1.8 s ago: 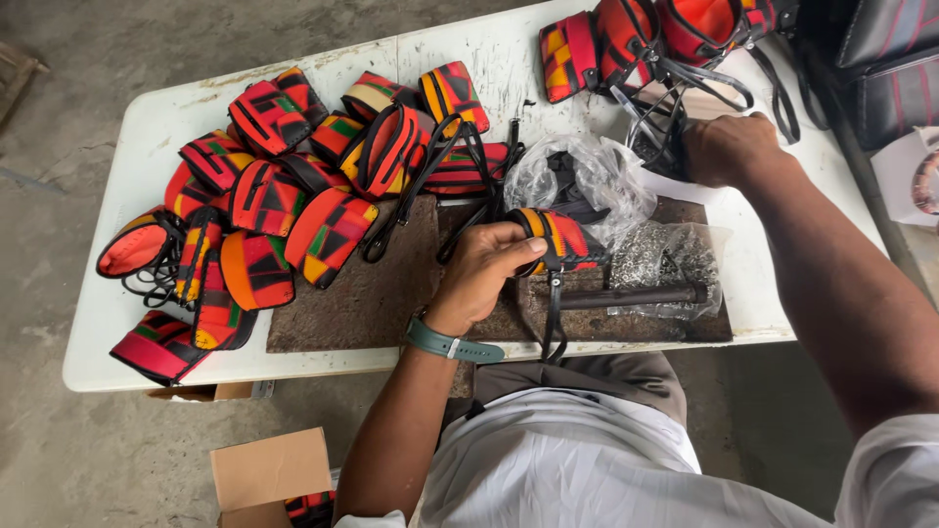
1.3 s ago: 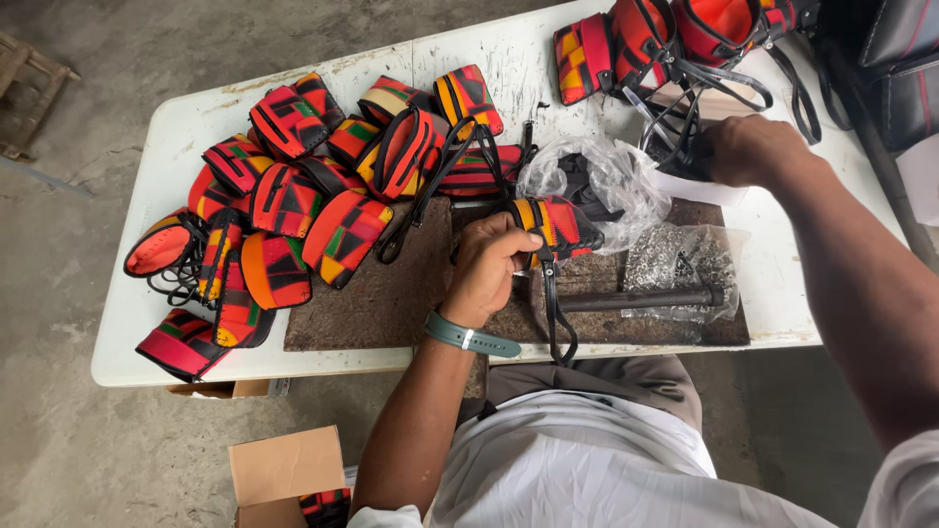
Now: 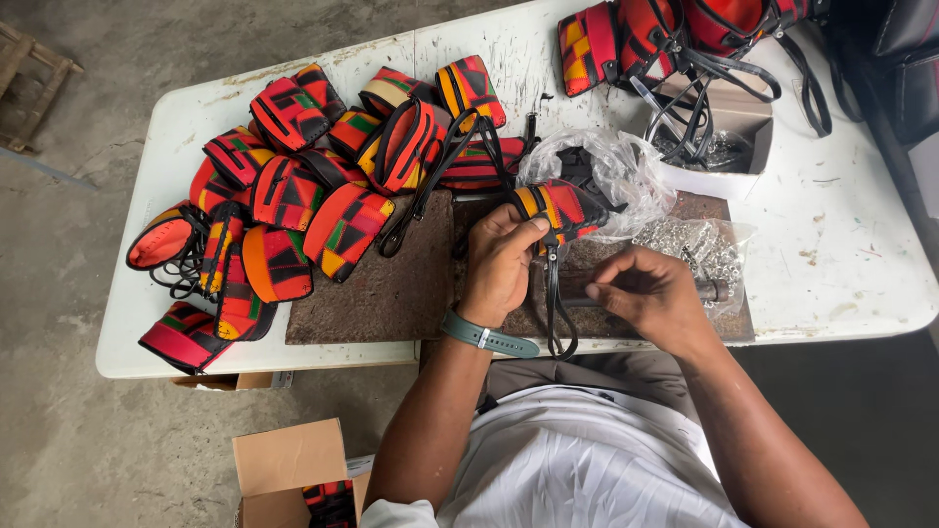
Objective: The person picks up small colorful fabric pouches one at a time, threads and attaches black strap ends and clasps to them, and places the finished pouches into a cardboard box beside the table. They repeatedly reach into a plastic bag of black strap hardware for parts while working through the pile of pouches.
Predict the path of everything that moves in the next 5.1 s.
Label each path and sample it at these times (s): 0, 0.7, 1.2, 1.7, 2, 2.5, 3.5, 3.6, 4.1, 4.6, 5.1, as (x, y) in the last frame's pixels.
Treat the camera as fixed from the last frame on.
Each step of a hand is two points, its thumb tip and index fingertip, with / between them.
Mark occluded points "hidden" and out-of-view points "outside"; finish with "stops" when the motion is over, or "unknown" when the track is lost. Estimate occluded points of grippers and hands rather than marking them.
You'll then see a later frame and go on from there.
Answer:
patterned pouch with yellow band and black wrist strap: (558, 211) (559, 213) (544, 229) (548, 223) (545, 228) (552, 265) (555, 258) (555, 283) (562, 257) (563, 266) (570, 265)
left hand: (542, 224)/(547, 213) (564, 255)/(553, 256) (571, 272)/(571, 269) (581, 276)/(576, 267) (580, 291)/(576, 286) (560, 290)/(567, 283) (545, 255)/(551, 267) (545, 252)/(551, 257) (561, 262)/(564, 250) (550, 260)/(554, 262) (556, 263)/(559, 260)
right hand: (594, 289)/(603, 285) (585, 284)/(595, 271) (593, 272)/(632, 246) (596, 280)/(636, 239) (601, 288)/(622, 234) (597, 309)/(587, 239) (558, 332)/(556, 318) (573, 268)/(584, 253) (584, 248)/(590, 206) (576, 270)/(574, 249) (577, 265)/(580, 246)

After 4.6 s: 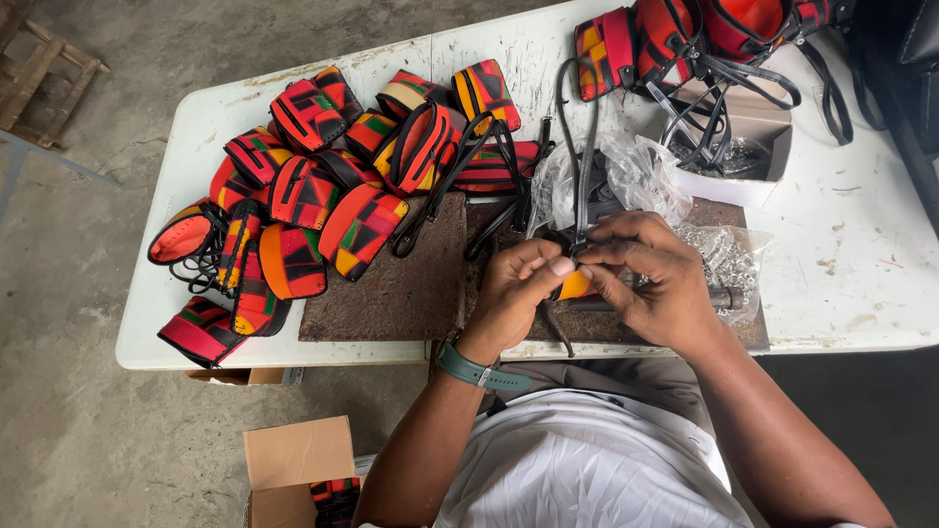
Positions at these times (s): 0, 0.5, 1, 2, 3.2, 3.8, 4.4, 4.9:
patterned pouch with yellow band and black wrist strap: (575, 271) (582, 270) (570, 269) (577, 265) (593, 252) (599, 233) (573, 239) (588, 291)
left hand: (563, 265)/(566, 267) (568, 268)/(571, 266) (540, 258)/(540, 256) (554, 246)/(552, 251) (574, 242)/(570, 243) (583, 257)/(583, 247) (586, 273)/(584, 267) (568, 269)/(573, 263)
right hand: (588, 276)/(587, 255) (589, 271)/(593, 252) (705, 223)/(706, 213) (730, 147)/(736, 133) (615, 275)/(617, 265) (616, 263)/(662, 240) (609, 267)/(640, 229) (604, 282)/(626, 213)

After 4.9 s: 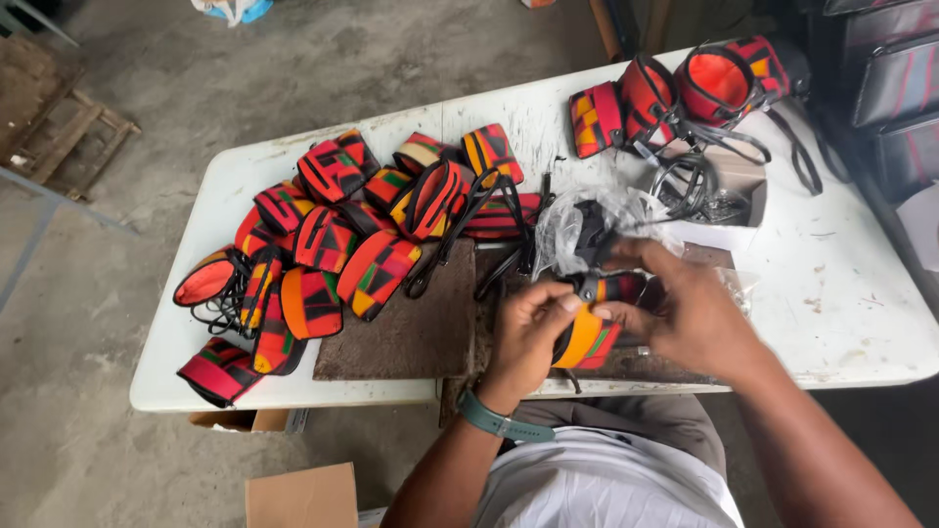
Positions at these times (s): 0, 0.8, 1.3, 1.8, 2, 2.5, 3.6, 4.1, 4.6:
patterned pouch with yellow band and black wrist strap: (594, 323) (575, 434) (558, 446) (482, 441) (480, 448) (500, 447) stops
metal claw hammer: (632, 339) (632, 339) (632, 339) (632, 339) (632, 339) (632, 339) (672, 271) (708, 236) (704, 181)
short metal rivet punch: (498, 308) (498, 308) (497, 302) (453, 338) (452, 409) (485, 410) (481, 419) stops
left hand: (574, 303)/(579, 298) (561, 386)/(555, 387) (517, 320)/(490, 316) (476, 360)/(472, 351) (472, 413)/(468, 400) (494, 423)/(488, 405) stops
right hand: (609, 313)/(625, 251) (644, 477)/(609, 417) (596, 486)/(603, 453) (522, 460)/(521, 447) (527, 463)/(519, 448) (561, 436)/(556, 405) (634, 284)/(636, 269) (677, 259)/(673, 233) (690, 188)/(687, 176)

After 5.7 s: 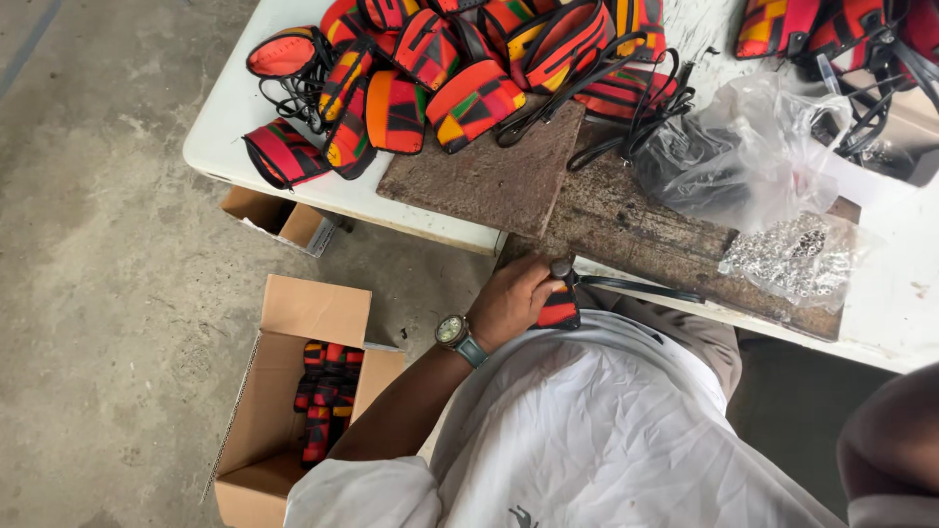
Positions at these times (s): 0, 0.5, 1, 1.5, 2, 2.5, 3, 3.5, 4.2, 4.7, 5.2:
patterned pouch with yellow band and black wrist strap: (555, 305) (558, 307) (551, 301) (547, 307) (539, 308) (527, 292) (550, 289) (547, 293) stops
metal claw hammer: hidden (681, 219) (662, 221) (662, 221) (662, 221) (662, 221) (662, 221) (651, 222) (679, 213) (680, 231) (666, 232)
short metal rivet punch: (559, 270) (551, 266) (518, 247) (520, 248) (627, 229) (385, 210) (544, 269) (543, 268) (540, 266) (543, 268) (528, 247)
left hand: (558, 286)/(556, 270) (557, 282)/(552, 269) (536, 258)/(531, 250) (535, 257)/(531, 251) (624, 237)/(627, 233) (423, 221)/(414, 214) (545, 275)/(542, 262) (546, 282)/(546, 268) (545, 278)/(548, 267) (549, 279)/(549, 268) (539, 254)/(534, 251)
right hand: (756, 225)/(786, 188) (652, 231)/(648, 193) (587, 349)/(609, 313) (558, 345)/(574, 308) (561, 334)/(571, 316) (556, 320)/(544, 312) (550, 326)/(539, 311) (623, 226)/(642, 205) (686, 221)/(670, 182) (658, 241)/(658, 208) (627, 253)/(622, 208)

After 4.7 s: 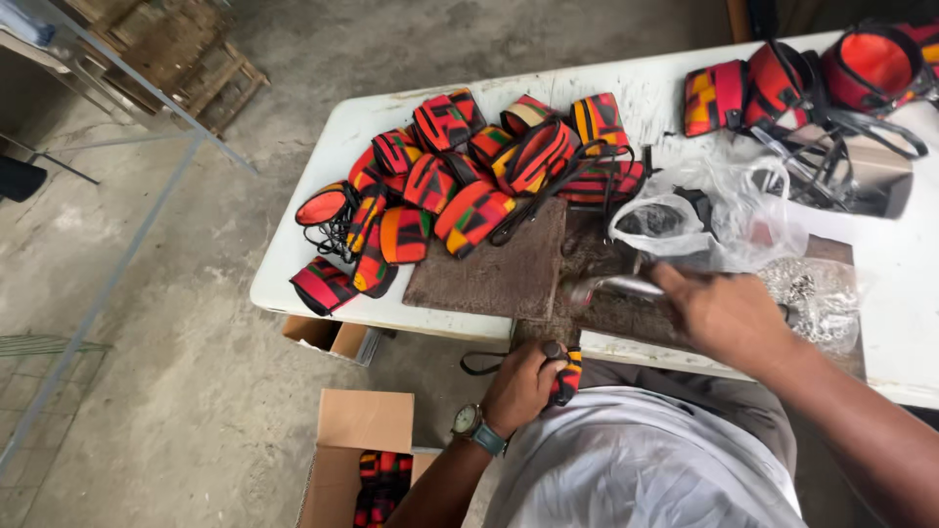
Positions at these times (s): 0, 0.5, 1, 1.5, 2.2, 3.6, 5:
patterned pouch with yellow band and black wrist strap: (563, 377) (558, 376) (550, 402) (665, 242) (628, 232) (708, 27) (667, 93)
short metal rivet punch: (553, 351) (535, 332) (533, 284) (527, 263) (519, 233) stops
clear plastic bag of black strap tabs: (704, 217) (704, 217) (704, 217) (704, 217) (704, 217) (704, 217) (725, 220)
small white cardboard box of rivets: (851, 179) (851, 179) (851, 179) (851, 179) (851, 179) (851, 179) (925, 224)
left hand: (561, 360)/(560, 349) (546, 337)/(543, 336) (541, 289)/(535, 293) (550, 215)/(567, 217) (591, 241)/(586, 199) outside (720, 225)/(680, 144)
right hand: (654, 308)/(647, 277) (633, 323)/(617, 282) (600, 416)/(577, 389) (706, 293)/(716, 260) (763, 196)/(733, 189) outside (933, 281)/outside

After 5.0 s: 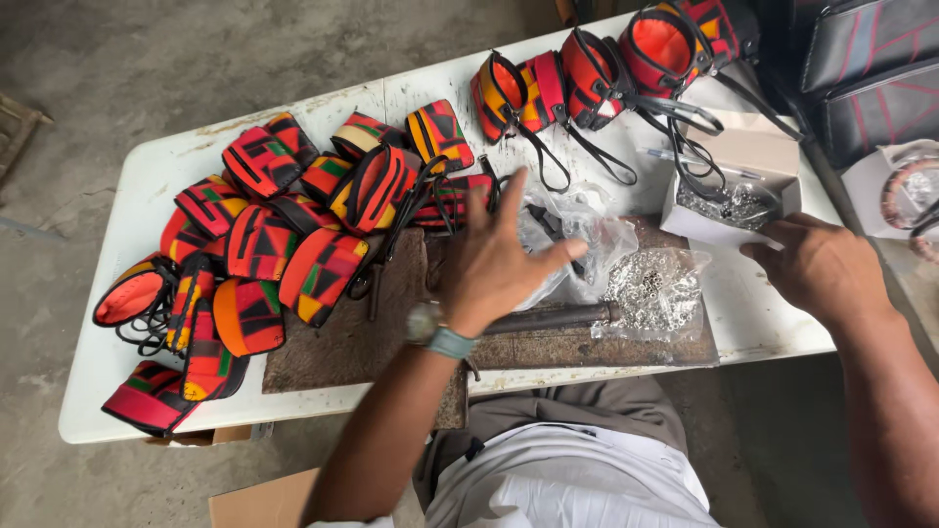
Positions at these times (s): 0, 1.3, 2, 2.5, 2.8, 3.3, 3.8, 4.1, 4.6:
patterned pouch with yellow zipper panel: (439, 136) (439, 136) (439, 136) (439, 136) (439, 136) (439, 136) (441, 134) (439, 87) (526, 238)
clear plastic bag of black strap tabs: (569, 238) (558, 235) (555, 234) (551, 247) (552, 239) (542, 254) (546, 243) stops
left hand: (564, 248)/(508, 170) (495, 197)/(502, 188) (500, 224)/(499, 209) (517, 251)/(477, 209) (492, 212)/(483, 202) (507, 220)/(485, 204) (429, 118)/(377, 83) (435, 72)/(407, 56) (485, 259)/(484, 238)
right hand: (747, 250)/(758, 235) (616, 186)/(618, 152) (606, 162)/(595, 173) (580, 280)/(559, 239) (589, 292)/(568, 280) (563, 256)/(567, 216) (617, 278)/(618, 262) (627, 274)/(626, 264) (555, 293)/(587, 216)

